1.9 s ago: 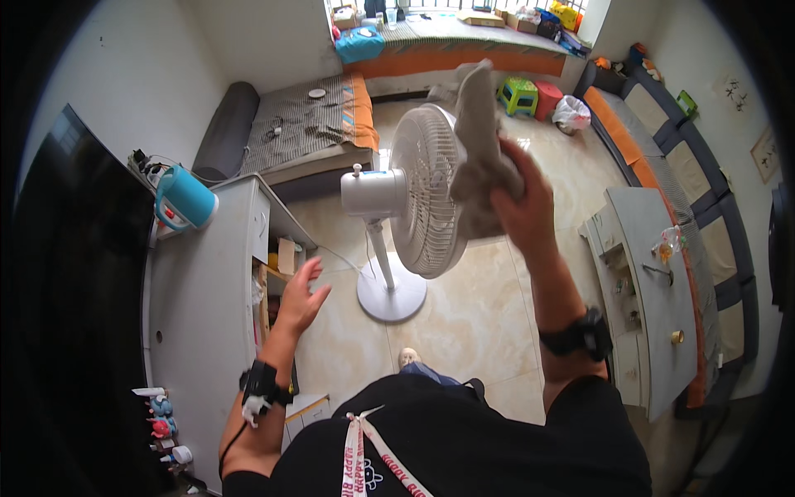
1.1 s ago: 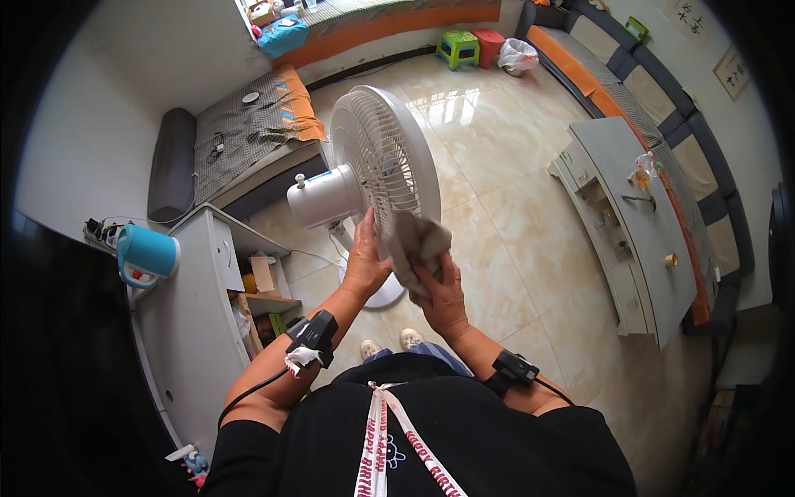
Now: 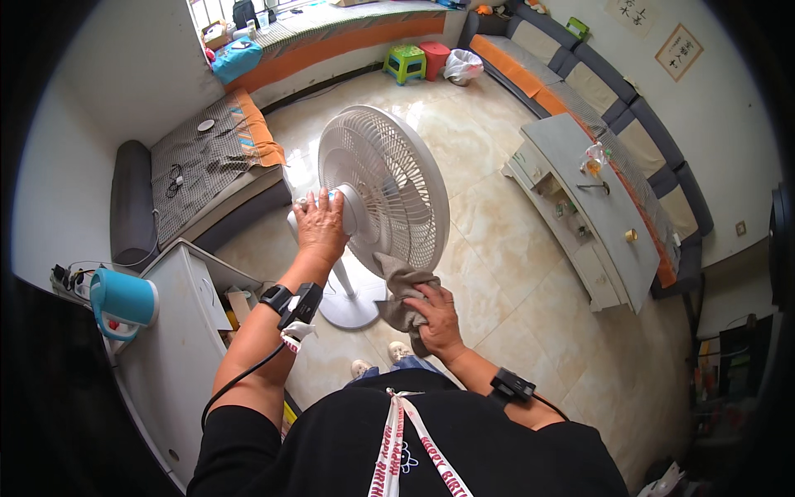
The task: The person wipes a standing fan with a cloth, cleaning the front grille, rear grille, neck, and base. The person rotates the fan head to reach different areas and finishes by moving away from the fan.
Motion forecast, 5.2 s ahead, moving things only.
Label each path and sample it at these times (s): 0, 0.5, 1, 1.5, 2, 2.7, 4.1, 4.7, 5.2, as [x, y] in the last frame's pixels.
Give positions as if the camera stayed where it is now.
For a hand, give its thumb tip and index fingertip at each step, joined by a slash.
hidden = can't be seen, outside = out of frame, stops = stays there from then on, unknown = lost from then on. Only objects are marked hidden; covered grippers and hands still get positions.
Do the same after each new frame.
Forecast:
white standing fan: [366, 203] [346, 210] [343, 216] [372, 181] [338, 210] [350, 232] [348, 175] [363, 204] [364, 207]
gray cleaning cloth: [405, 296] [379, 155] [352, 180] [334, 169] [325, 125] [324, 178] [385, 232] [382, 300] [392, 300]
left hand: [345, 235]/[338, 192] [344, 232]/[336, 187] [351, 230]/[342, 194] [351, 226]/[346, 206] [347, 214]/[342, 194] [348, 220]/[345, 204] [347, 225]/[336, 190] [349, 236]/[339, 192] [349, 236]/[339, 192]
right hand: [421, 317]/[407, 297] [394, 206]/[381, 176] [370, 180]/[357, 164] [335, 195]/[337, 184] [341, 130]/[338, 132] [329, 157]/[330, 157] [411, 270]/[400, 246] [403, 293]/[398, 284] [424, 289]/[428, 274]

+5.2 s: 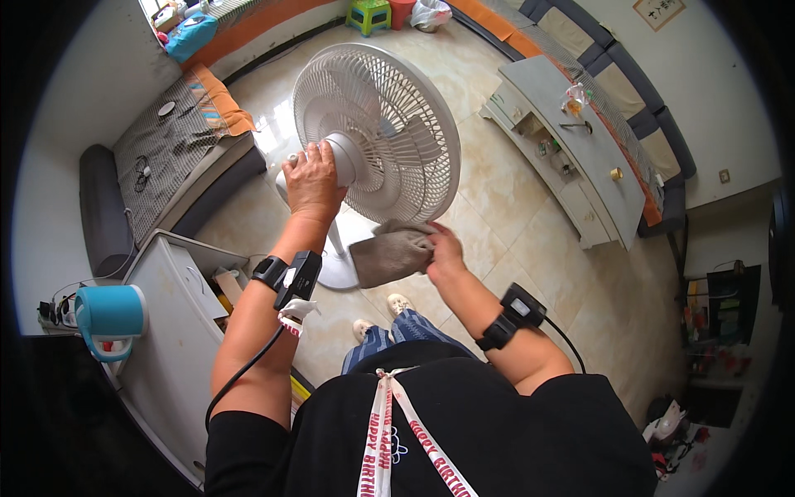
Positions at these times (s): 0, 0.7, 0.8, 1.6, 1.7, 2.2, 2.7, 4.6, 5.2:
white standing fan: [360, 152] [357, 151] [359, 153] [331, 174] [326, 179] [309, 191] [296, 203] [312, 195] [318, 184]
gray cleaning cloth: [393, 252] [452, 162] [446, 195] [415, 216] [424, 196] [340, 61] [363, 123] [373, 197] [397, 216]
left hand: [339, 189]/[323, 142] [336, 185]/[321, 139] [336, 186]/[320, 140] [306, 214]/[294, 161] [296, 213]/[289, 166] [290, 215]/[281, 185] [267, 229]/[262, 210] [300, 248]/[287, 230] [297, 207]/[288, 186]
right hand: [426, 236]/[426, 219] [453, 200]/[465, 168] [445, 220]/[459, 194] [411, 214]/[392, 212] [420, 191]/[401, 188] [351, 101]/[334, 96] [357, 127]/[344, 129] [346, 182]/[338, 191] [372, 208]/[368, 217]

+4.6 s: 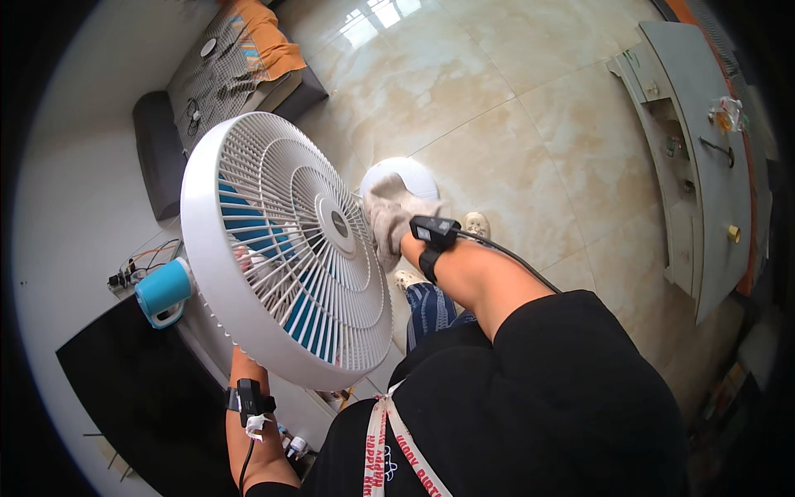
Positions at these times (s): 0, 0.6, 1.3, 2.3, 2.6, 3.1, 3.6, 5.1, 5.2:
white standing fan: [292, 248] [290, 257] [297, 252] [307, 240] [305, 243] [310, 239] [320, 237] [318, 249] [310, 249]
gray cleaning cloth: [393, 216] [400, 269] [381, 398] [358, 289] [365, 266] [360, 296] [150, 360] [332, 119] [333, 144]
left hand: [266, 330]/[257, 309] [269, 277]/[258, 254] [292, 264]/[256, 229] [302, 259]/[269, 227] [305, 260]/[270, 229] [310, 260]/[270, 225] [311, 251]/[281, 220] [307, 263]/[278, 229] [303, 262]/[271, 229]
right hand: [356, 199]/[351, 202] [368, 258]/[363, 265] [339, 379]/[341, 347] [343, 309]/[346, 294] [351, 280]/[356, 269] [360, 299]/[358, 288] [112, 404]/[78, 364] [374, 94]/[322, 78] [296, 86]/[246, 59]

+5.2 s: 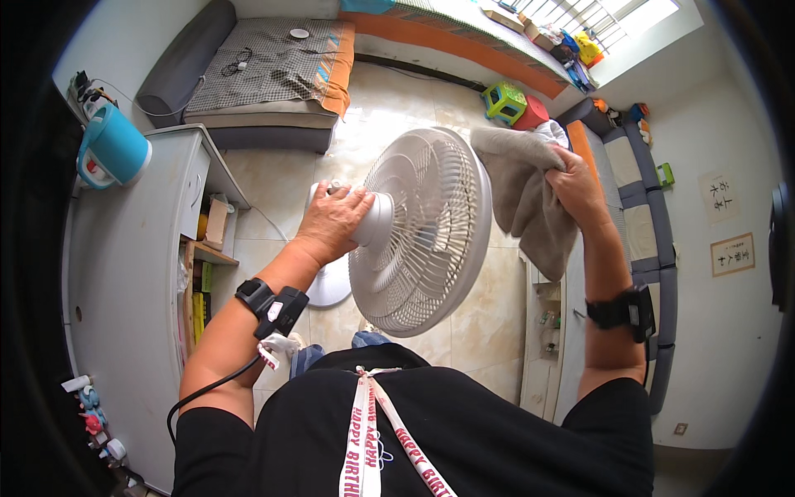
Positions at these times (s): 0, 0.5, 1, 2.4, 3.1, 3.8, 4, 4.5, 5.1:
white standing fan: [400, 227] [399, 216] [399, 229] [398, 228] [398, 228] [398, 228] [398, 228] [398, 228] [394, 193]
gray cleaning cloth: [528, 193] [427, 293] [398, 355] [323, 325] [325, 326] [328, 282] [322, 273] [331, 259] [319, 247]
left hand: [354, 237]/[372, 195] [350, 239]/[367, 192] [333, 225]/[351, 207] [315, 271]/[313, 251] [290, 445]/[288, 448] [363, 457]/[360, 457] [354, 452]/[353, 455] [330, 270]/[328, 253] [333, 256]/[331, 237]
right hand: [548, 177]/[531, 151] [450, 345]/[432, 329] [415, 367]/[408, 354] [329, 330]/[331, 325] [335, 327]/[334, 313] [337, 288]/[348, 271] [330, 280]/[346, 258] [327, 263]/[353, 251] [321, 240]/[343, 226]

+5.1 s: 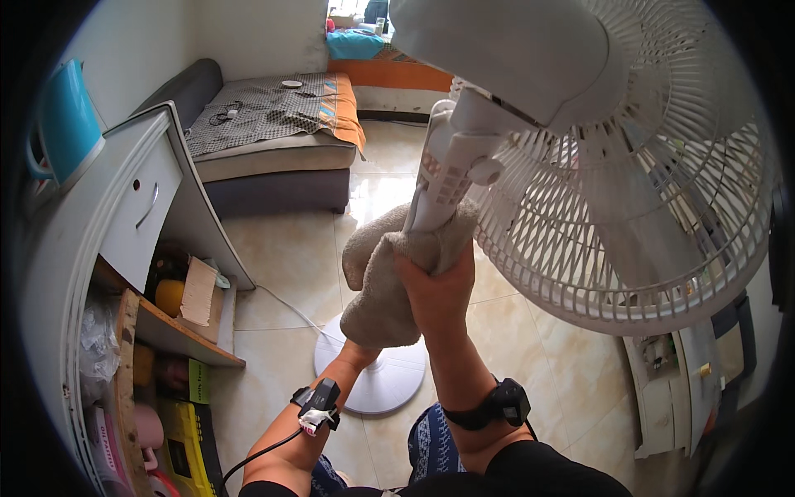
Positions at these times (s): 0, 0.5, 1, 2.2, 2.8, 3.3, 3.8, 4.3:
white standing fan: [509, 143] [500, 169] [413, 293] [413, 293] [413, 293] [413, 293] [422, 287] [455, 269]
gray cleaning cloth: [391, 273] [382, 330] [388, 287] [376, 368] [374, 364] [379, 353] [387, 349] [382, 324]
left hand: [396, 322]/[385, 295] [383, 328]/[382, 307] [342, 292]/[327, 267] [370, 361]/[370, 355] [363, 383]/[355, 369] [386, 370]/[368, 339] [384, 354]/[379, 336] [374, 303]/[373, 287]
right hand: [394, 253]/[437, 215] [374, 325]/[392, 300] [390, 265]/[443, 227] [367, 353]/[374, 341] [370, 363]/[372, 355] [381, 359]/[377, 343] [387, 297]/[405, 281] [387, 305]/[398, 294]

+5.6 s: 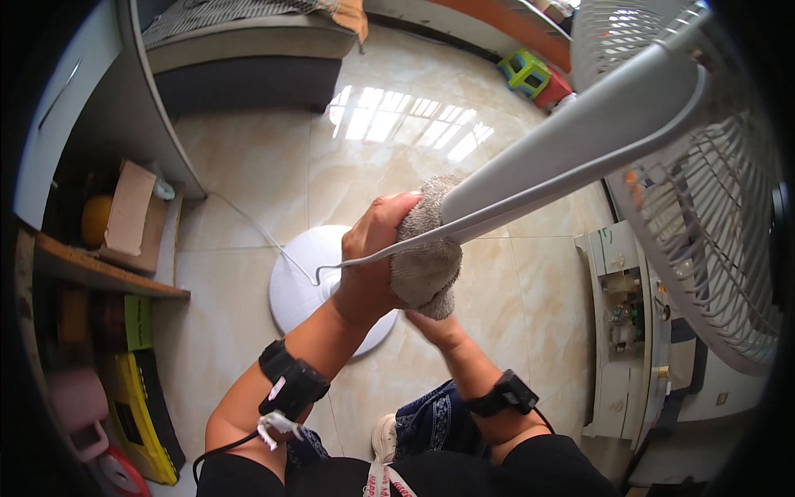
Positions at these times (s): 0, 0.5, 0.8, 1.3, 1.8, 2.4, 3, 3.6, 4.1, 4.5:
white standing fan: [571, 149] [393, 258] [374, 262] [351, 262] [342, 267] [339, 261] [346, 266] [390, 264] stops
gray cleaning cloth: [426, 248] [355, 289] [329, 300] [302, 262] [344, 324] [321, 243] [304, 304] [362, 335] [362, 322] [358, 324]
left hand: [443, 249]/[417, 198] [366, 290]/[351, 259] [314, 297]/[324, 281] [306, 290]/[318, 265] [334, 343]/[352, 336] [327, 261]/[334, 242] [314, 337]/[322, 307] [350, 322]/[353, 309] [309, 317]/[305, 284] [309, 345]/[306, 296]
right hand: [398, 296]/[408, 247] [407, 231]/[414, 202] [413, 229]/[420, 211] [414, 240]/[419, 212] [429, 241]/[421, 212] [418, 251]/[418, 217] [434, 242]/[422, 213] [423, 287]/[427, 272] [369, 324]/[390, 298] [359, 346]/[349, 330]

